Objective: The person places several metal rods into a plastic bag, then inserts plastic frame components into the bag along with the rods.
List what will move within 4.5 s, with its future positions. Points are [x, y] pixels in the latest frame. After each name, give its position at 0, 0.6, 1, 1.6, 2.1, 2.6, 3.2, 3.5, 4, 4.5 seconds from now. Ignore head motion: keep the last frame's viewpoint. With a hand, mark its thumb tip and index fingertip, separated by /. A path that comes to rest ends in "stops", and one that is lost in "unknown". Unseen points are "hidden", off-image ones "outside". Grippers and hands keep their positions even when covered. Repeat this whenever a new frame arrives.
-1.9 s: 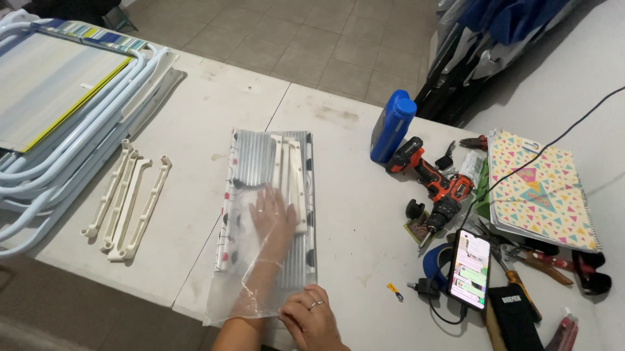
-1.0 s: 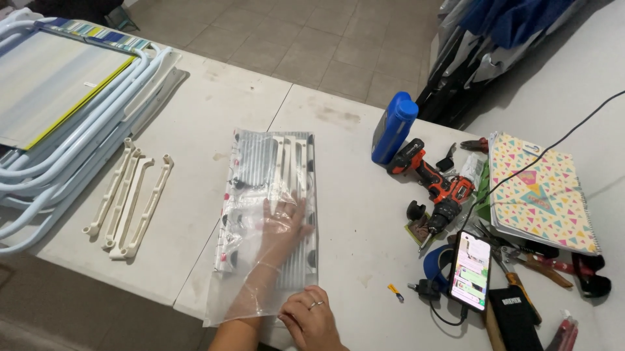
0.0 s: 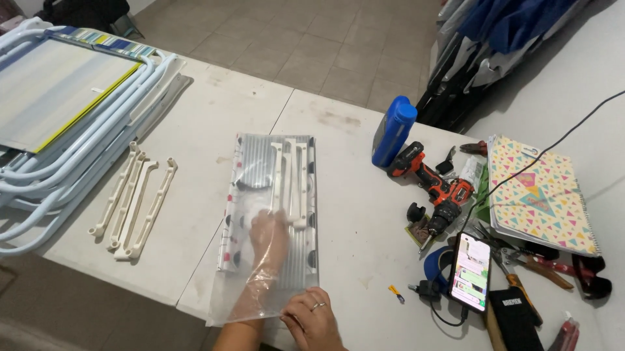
pair of white plastic frame pieces: [146, 208] [146, 208] [146, 208] [146, 208] [146, 208] [146, 208] [146, 208] [144, 187] [185, 218] [299, 287]
pair of white plastic frame pieces: [121, 195] [121, 195] [121, 195] [121, 195] [121, 195] [121, 195] [121, 195] [131, 181] [176, 211] [281, 289]
left hand: [279, 206]/[283, 223] [270, 247]/[292, 220] [290, 205]/[279, 195] [306, 205]/[269, 193] [311, 218]/[287, 190] [295, 248]/[271, 220] [171, 225]/[114, 201] [152, 214]/[116, 198] [212, 238]/[203, 218] [303, 298]/[301, 291]
right hand: [282, 312]/[286, 313] [282, 313]/[287, 315] [280, 313]/[285, 313] [281, 313]/[285, 314] [283, 313]/[288, 314] [288, 315]/[288, 313] [314, 325]/[315, 312] [316, 317]/[316, 308] [316, 324]/[315, 310] [303, 324]/[298, 307]

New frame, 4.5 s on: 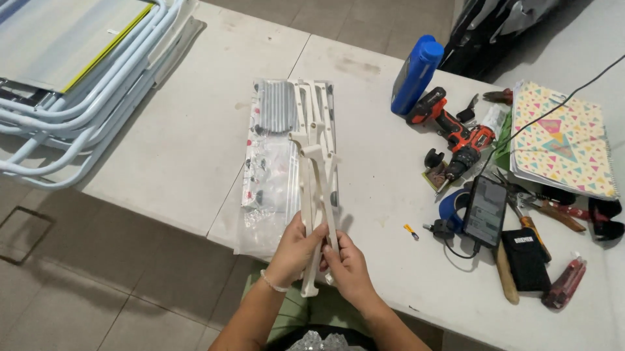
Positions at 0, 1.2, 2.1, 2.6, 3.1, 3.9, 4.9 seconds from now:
pair of white plastic frame pieces: [324, 210] [317, 217] [315, 219] [302, 225] [289, 230] [297, 222] [294, 226]
pair of white plastic frame pieces: [308, 210] [289, 191] [285, 191] [280, 195] [253, 197] [240, 192] [244, 198]
left hand: [326, 223]/[324, 218] [311, 220]/[312, 209] [308, 220]/[308, 205] [314, 223]/[302, 213] [279, 217]/[302, 222] [272, 212]/[287, 221] [277, 214]/[291, 223]
right hand: [326, 246]/[320, 235] [328, 244]/[324, 233] [325, 245]/[322, 245] [312, 255]/[315, 256] [307, 259]/[300, 250] [325, 250]/[314, 257] [311, 258]/[303, 260]

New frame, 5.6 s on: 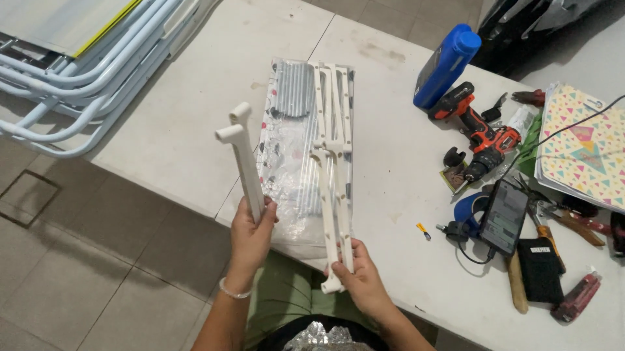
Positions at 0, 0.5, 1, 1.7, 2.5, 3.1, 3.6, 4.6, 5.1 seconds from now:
pair of white plastic frame pieces: [335, 214] [357, 283] [344, 272] [303, 156] [283, 107] [282, 107] [280, 103] [277, 102] [275, 99]
pair of white plastic frame pieces: [249, 177] [280, 207] [298, 213] [321, 227] [315, 229] [314, 228] [313, 226] [302, 217] [300, 216]
left hand: [276, 206]/[276, 207] [273, 224]/[269, 219] [287, 223]/[282, 225] [300, 236]/[297, 234] [293, 241]/[292, 235] [293, 240]/[293, 234] [292, 239]/[291, 232] [287, 230]/[284, 227] [283, 229]/[280, 228]
right hand: [334, 264]/[337, 242] [379, 316]/[364, 306] [357, 294]/[349, 291] [299, 181]/[302, 177] [281, 128]/[296, 123] [281, 132]/[290, 128] [276, 148]/[281, 131] [277, 141]/[272, 124] [328, 153]/[273, 130]

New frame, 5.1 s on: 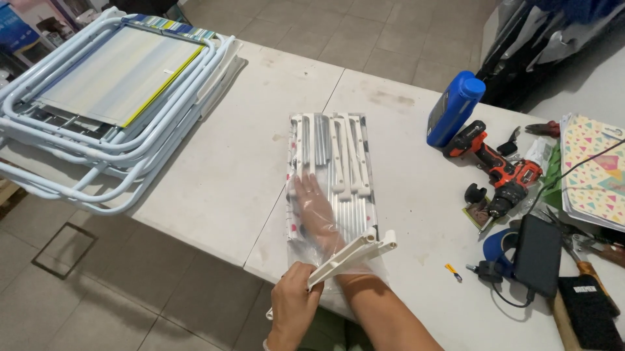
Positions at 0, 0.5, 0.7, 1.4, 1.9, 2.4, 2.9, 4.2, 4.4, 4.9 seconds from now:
clear plastic bag with metal rods: [333, 195] [336, 206] [336, 206] [336, 206] [336, 206] [336, 206] [336, 206] [341, 207] [340, 207] [330, 202]
pair of white plastic frame pieces: [334, 265] [291, 247] [293, 254] [336, 271] [337, 277] [331, 271] [344, 274] [346, 264] [332, 222] [327, 169]
left hand: [318, 280]/[316, 278] [305, 271]/[307, 263] [309, 280]/[319, 269] [342, 292]/[352, 280] [340, 291]/[359, 278] [332, 282]/[345, 267] [347, 288]/[358, 280] [341, 290]/[349, 271] [352, 299]/[351, 274] [349, 307]/[346, 278]
right hand: [357, 200]/[304, 182] [306, 254]/[308, 218] [328, 322]/[317, 304] [332, 326]/[335, 306] [342, 317]/[329, 308] [350, 307]/[341, 319] [341, 321]/[339, 292] [350, 289]/[349, 297] [333, 249]/[338, 249] [316, 183]/[328, 180]

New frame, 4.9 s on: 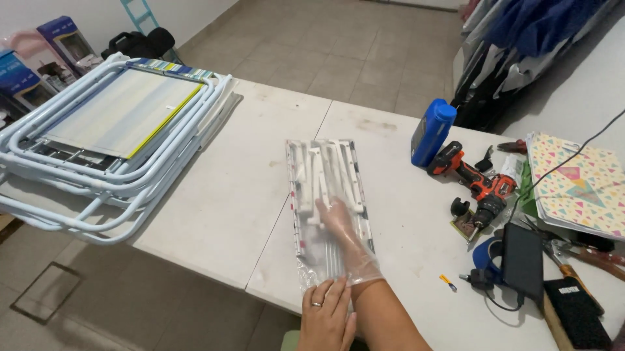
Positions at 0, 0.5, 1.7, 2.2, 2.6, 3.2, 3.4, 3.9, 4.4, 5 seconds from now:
left hand: [354, 312]/[349, 284] [353, 308]/[349, 284] [291, 307]/[294, 301] [295, 306]/[290, 297] [286, 301]/[291, 298] [277, 308]/[277, 297] [290, 303]/[298, 294] [281, 309]/[290, 302] [293, 285]/[304, 281] [296, 290]/[303, 282]
right hand: [317, 197]/[326, 195] [305, 229]/[320, 199] [375, 316]/[378, 305] [406, 285]/[406, 284] [378, 295]/[388, 281] [409, 287]/[405, 282] [395, 300]/[390, 289] [402, 290]/[398, 287] [390, 283]/[379, 279] [386, 291]/[371, 279]

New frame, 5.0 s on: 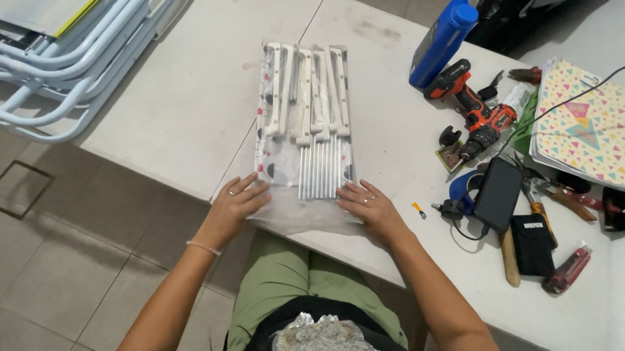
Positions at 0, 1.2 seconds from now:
left hand: [260, 208]/[268, 200] [319, 211]/[328, 192]
right hand: [352, 215]/[339, 203] [357, 174]/[356, 185]

